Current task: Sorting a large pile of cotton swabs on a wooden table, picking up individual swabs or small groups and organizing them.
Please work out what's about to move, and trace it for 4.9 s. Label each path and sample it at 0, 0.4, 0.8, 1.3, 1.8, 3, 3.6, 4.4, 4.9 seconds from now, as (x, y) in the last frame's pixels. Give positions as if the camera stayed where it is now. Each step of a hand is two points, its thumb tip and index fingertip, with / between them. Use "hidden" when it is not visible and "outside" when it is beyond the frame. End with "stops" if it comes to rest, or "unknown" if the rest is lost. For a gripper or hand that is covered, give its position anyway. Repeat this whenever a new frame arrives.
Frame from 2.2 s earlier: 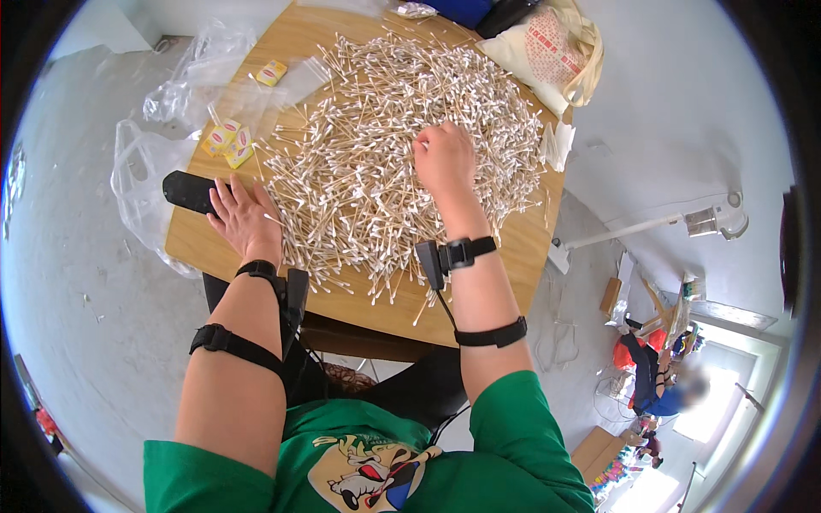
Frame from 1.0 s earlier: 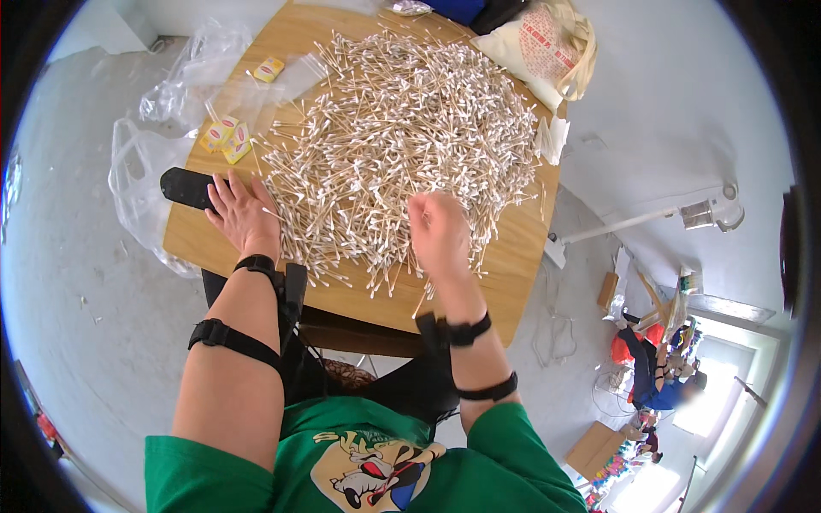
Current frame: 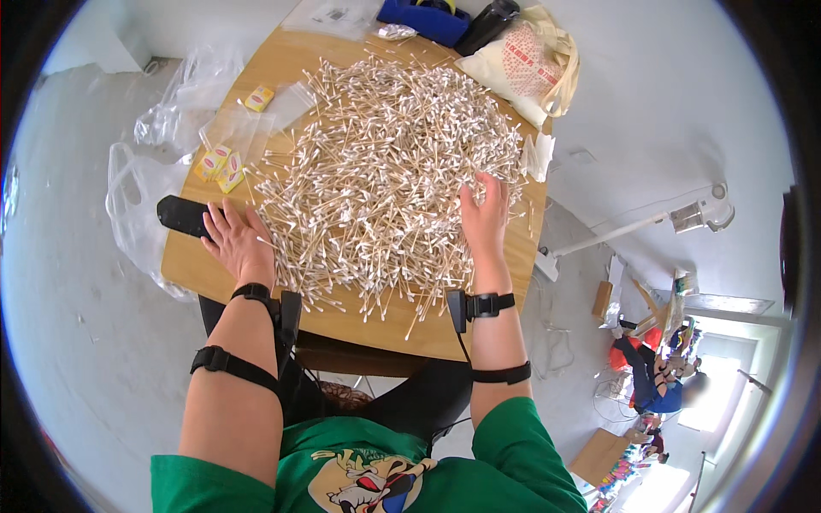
handful of cotton swabs: hidden hidden (449, 106) (475, 96) (470, 146) (471, 188) (427, 215) hidden hidden
right hand: (464, 190)/(477, 176) (427, 142)/(460, 101) (437, 139)/(454, 101) (475, 118)/(491, 96) (467, 157)/(476, 146) (465, 206)/(481, 190) (407, 237)/(417, 228) (422, 180)/(438, 161) (428, 254)/(424, 240)

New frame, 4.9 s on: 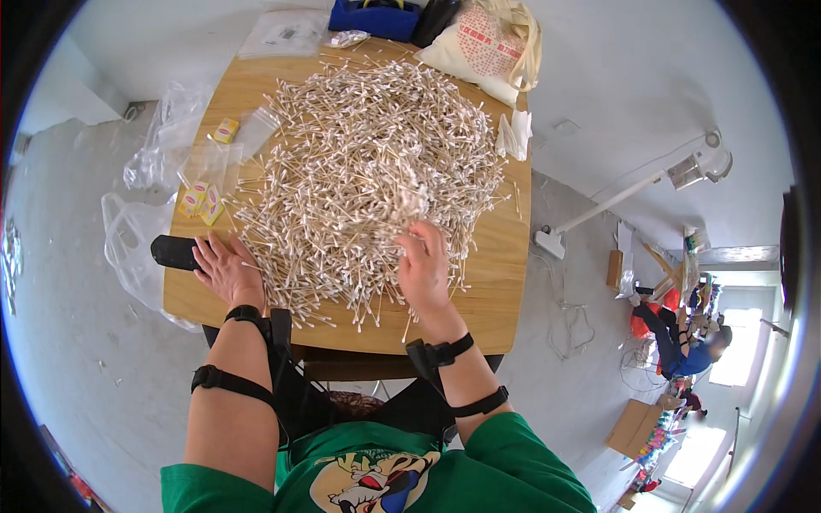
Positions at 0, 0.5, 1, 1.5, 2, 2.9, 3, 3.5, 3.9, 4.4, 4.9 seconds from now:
cotton swab: hidden hidden hidden hidden hidden hidden hidden (400, 136) (429, 124) (365, 375) hidden
right hand: (411, 253)/(402, 240) (452, 235)/(447, 224) (406, 161)/(409, 155) (409, 268)/(410, 266) (377, 303)/(382, 300) (434, 112)/(435, 116) (436, 110)/(436, 114) (398, 138)/(405, 137) (433, 121)/(431, 123) (349, 361)/(352, 373) (343, 374)/(338, 356)

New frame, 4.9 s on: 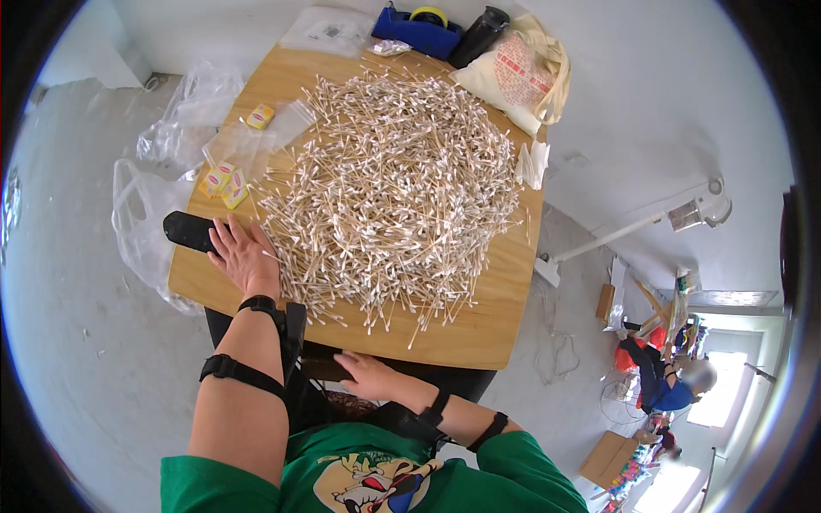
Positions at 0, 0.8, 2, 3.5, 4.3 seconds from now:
cotton swab: hidden hidden (432, 126) (414, 134) (351, 371)
right hand: (343, 375)/(339, 356) (412, 134)/(406, 132) (434, 131)/(424, 130) (425, 137)/(420, 138) (366, 374)/(371, 375)

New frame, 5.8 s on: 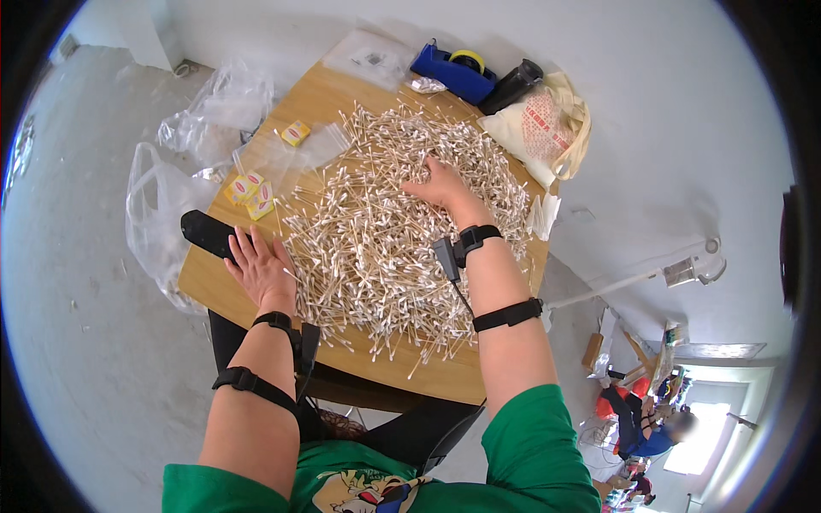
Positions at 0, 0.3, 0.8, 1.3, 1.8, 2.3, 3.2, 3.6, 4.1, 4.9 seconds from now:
handful of cotton swabs: hidden hidden (396, 163) (452, 149) (474, 219) (447, 271) hidden hidden hidden hidden
right hand: (400, 189)/(425, 157) (384, 193)/(412, 159) (382, 190)/(408, 157) (445, 155)/(451, 144) (466, 232)/(473, 223) (439, 302)/(441, 294) (431, 245)/(428, 226) (424, 221)/(417, 204) (399, 316)/(387, 304) (441, 262)/(447, 242)

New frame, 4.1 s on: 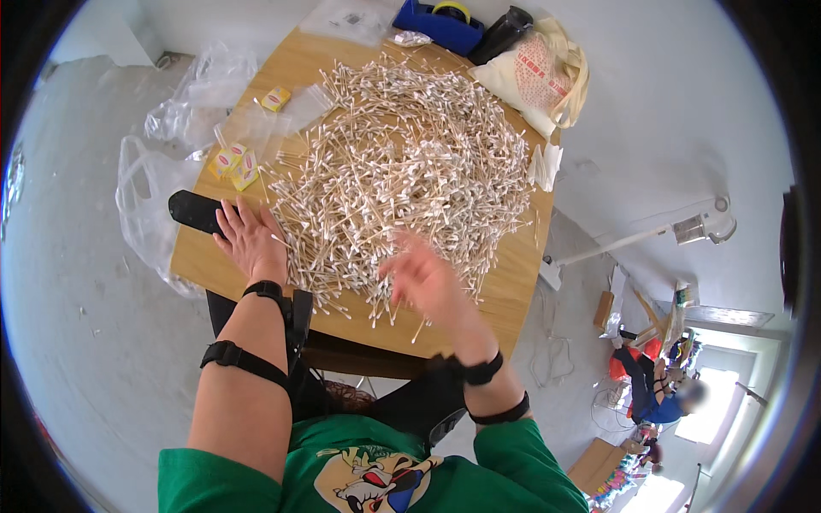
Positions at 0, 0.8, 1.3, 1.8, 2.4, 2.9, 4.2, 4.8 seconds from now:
cotton swab: hidden hidden (445, 193) (390, 308) hidden hidden hidden hidden
cotton swab: hidden hidden hidden hidden (477, 189) (450, 167) (351, 354) hidden
right hand: (400, 274)/(387, 262) (443, 215)/(448, 193) (445, 200)/(449, 196) (405, 306)/(406, 304) (474, 185)/(475, 181) (448, 167)/(452, 174) (358, 359)/(359, 355) (440, 214)/(449, 216)

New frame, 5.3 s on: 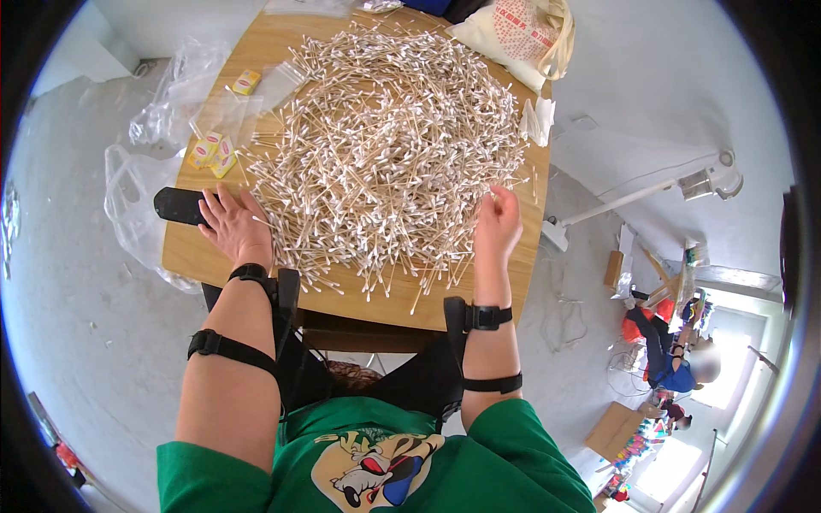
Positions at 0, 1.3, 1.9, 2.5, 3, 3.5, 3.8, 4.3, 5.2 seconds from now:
cotton swab: hidden (418, 194) (364, 147) hidden hidden hidden hidden hidden hidden
left hand: (244, 193)/(218, 186) (412, 209)/(414, 203) (379, 155)/(375, 151) (376, 332)/(371, 327) (401, 300)/(402, 292) (418, 261)/(418, 256) (410, 237)/(410, 235) (415, 112)/(413, 99) (416, 79)/(420, 48)
right hand: (482, 198)/(489, 191) (499, 232)/(512, 224) (499, 232)/(513, 225) (501, 232)/(515, 225) (500, 232)/(514, 225) (499, 232)/(514, 225) (496, 235)/(513, 227) stops

